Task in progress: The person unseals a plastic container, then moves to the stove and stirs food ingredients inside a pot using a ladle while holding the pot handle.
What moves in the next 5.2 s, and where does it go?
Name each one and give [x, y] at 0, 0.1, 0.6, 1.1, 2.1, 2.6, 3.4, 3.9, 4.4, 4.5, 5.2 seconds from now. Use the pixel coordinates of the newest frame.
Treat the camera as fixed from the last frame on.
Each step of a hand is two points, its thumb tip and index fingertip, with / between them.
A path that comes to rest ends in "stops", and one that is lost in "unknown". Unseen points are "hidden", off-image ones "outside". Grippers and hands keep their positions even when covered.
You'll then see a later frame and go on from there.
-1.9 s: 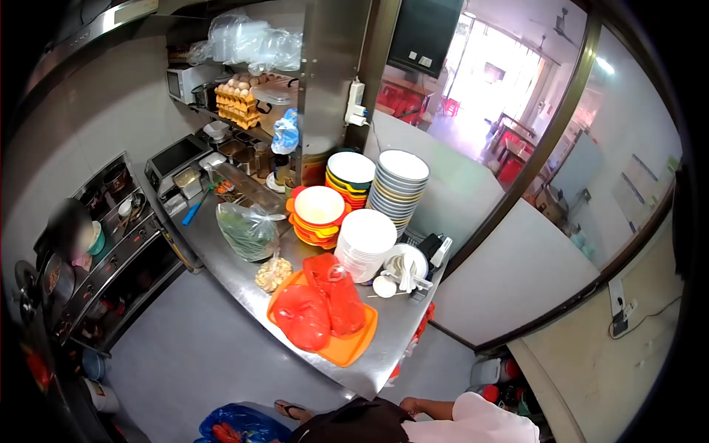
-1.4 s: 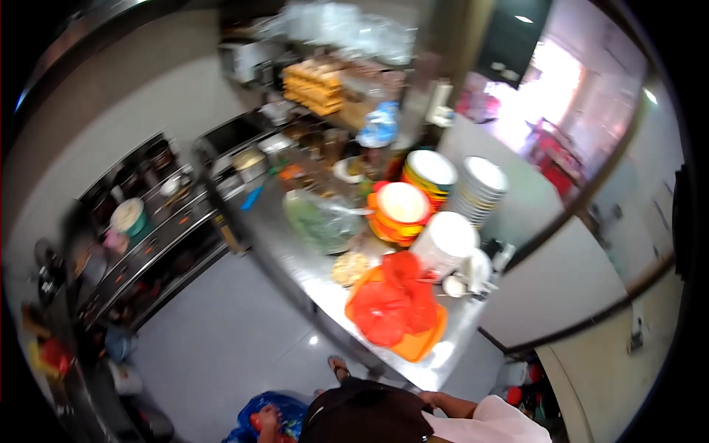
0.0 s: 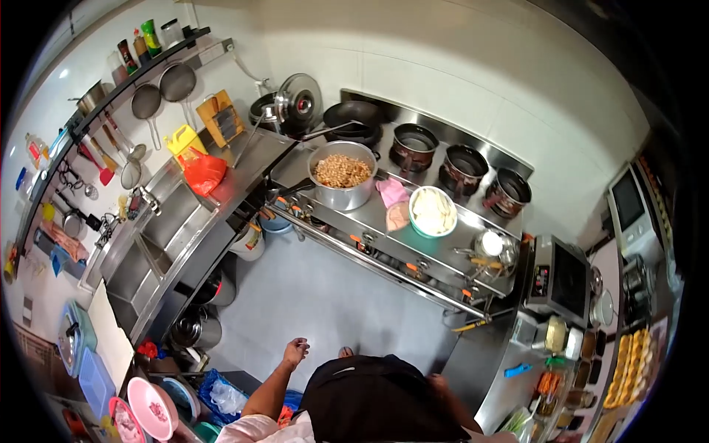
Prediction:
left hand: [306, 343]/[308, 341] [305, 342]/[307, 340] [336, 386]/[341, 387] [372, 412]/[374, 412] outside outside outside outside outside outside unknown
right hand: [422, 377]/[421, 379] [422, 366]/[420, 366] [415, 307]/[417, 312] [395, 324]/[402, 320] [329, 386]/[335, 382] outside outside outside unknown

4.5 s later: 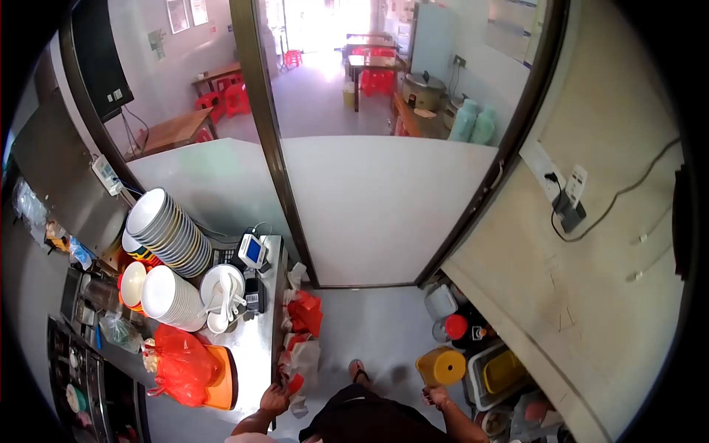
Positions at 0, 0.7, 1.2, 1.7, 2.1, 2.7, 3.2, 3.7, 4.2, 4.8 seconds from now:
translucent white plastic jug: [440, 302] [440, 302] [440, 302] [440, 302] [430, 303] [387, 328] [412, 344] [388, 360] [359, 377] outside
white screw cap: hidden hidden hidden [442, 287] [423, 291] [378, 324] [396, 350] hidden hidden outside
left hand: [287, 398]/[290, 392] [371, 390]/[367, 389] [393, 398]/[378, 396] [391, 389]/[374, 382] [390, 388]/[374, 381] [389, 389]/[371, 383] [380, 403]/[369, 401] [384, 433]/[384, 433] outside outside
right hand: [423, 389]/[422, 390] [430, 322]/[431, 326] [445, 310]/[444, 312] [444, 303]/[448, 297] [427, 300]/[431, 299] [387, 328]/[390, 328] [412, 349]/[413, 347] [413, 358]/[413, 350] [373, 390]/[370, 381] outside

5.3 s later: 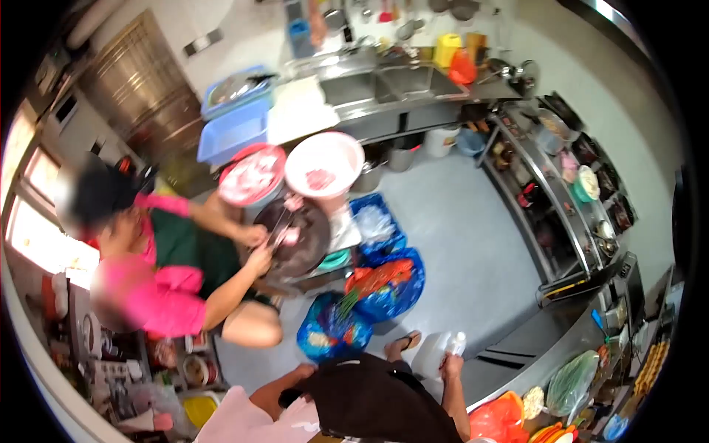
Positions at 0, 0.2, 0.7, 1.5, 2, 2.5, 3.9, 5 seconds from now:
translucent white plastic jug: [438, 354] [462, 348] [518, 306] [559, 188] [571, 164] [570, 157] stops
white screw cap: [459, 338] [475, 330] [527, 287] [570, 177] [580, 156] hidden hidden hidden
left hand: [320, 369]/[319, 371] [365, 339]/[361, 342] [515, 288]/[510, 296] [564, 192]/[562, 197] [575, 164]/[568, 166] stops
right hand: [445, 351]/[445, 353] [465, 346]/[465, 350] [528, 299]/[531, 300] [567, 194]/[569, 187] [581, 164]/[579, 164] [579, 155]/[581, 159] [581, 156]/[581, 155] [584, 152]/[581, 148]

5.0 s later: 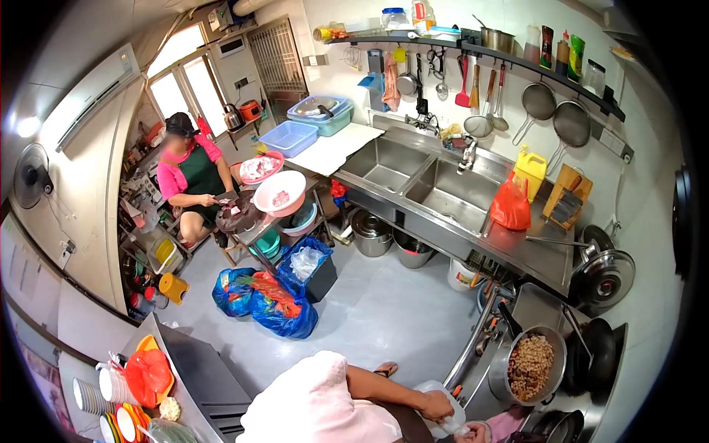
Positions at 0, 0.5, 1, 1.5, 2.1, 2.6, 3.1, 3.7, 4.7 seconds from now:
right hand: [461, 434]/[469, 425] [477, 412]/[483, 408] [481, 406]/[492, 407] [477, 415]/[478, 414] [461, 430]/[465, 429] stops

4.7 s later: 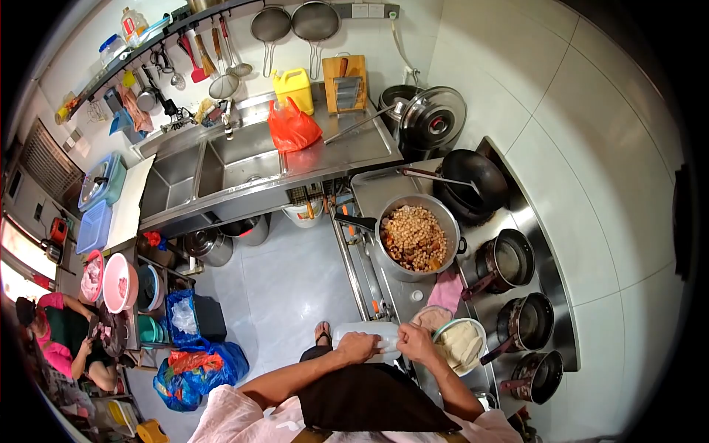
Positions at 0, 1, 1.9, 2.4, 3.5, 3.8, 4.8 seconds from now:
translucent white plastic jug: [368, 340] [368, 341] [372, 343] [379, 342] [414, 248] [420, 239] [421, 241]
left hand: [384, 351]/[376, 342] [384, 351]/[376, 342] [370, 354]/[368, 346] [379, 339]/[371, 339] [421, 219]/[415, 210] [430, 212]/[426, 204] [437, 214]/[433, 212]
right hand: [401, 340]/[404, 336] [404, 340]/[408, 337] [422, 337]/[426, 340] [430, 346]/[433, 347] [390, 289]/[397, 258] [389, 283]/[397, 254] [382, 283]/[388, 260]

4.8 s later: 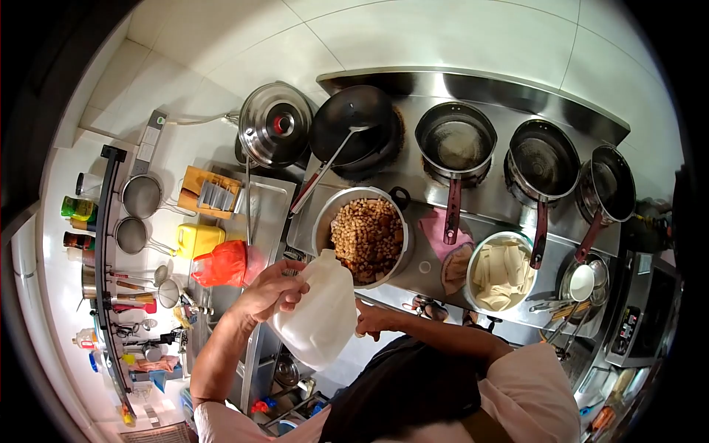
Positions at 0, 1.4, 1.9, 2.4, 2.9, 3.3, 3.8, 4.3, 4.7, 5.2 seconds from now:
translucent white plastic jug: [317, 311] [313, 308] [302, 316] [303, 321] [307, 323] [309, 324] [313, 328] [355, 356] [402, 365] [409, 365]
small translucent inner sealing plug: hidden hidden hidden hidden hidden hidden hidden [395, 328] [421, 340] [427, 355]
left hand: [299, 278]/[303, 269] [295, 268]/[302, 261] [281, 276]/[288, 270] [284, 286]/[290, 279] [291, 286]/[297, 279] [295, 285]/[302, 279] [291, 320]/[292, 310] [351, 362]/[350, 369] [406, 369]/[400, 369] [423, 370]/[414, 366]
right hand: [359, 333]/[353, 299] [359, 332]/[350, 302] [351, 335]/[344, 308] [353, 338]/[342, 313] [356, 341]/[344, 316] [356, 343]/[344, 317] [363, 336]/[352, 308] [398, 327]/[399, 323] [424, 336]/[423, 333] [429, 346]/[429, 346]

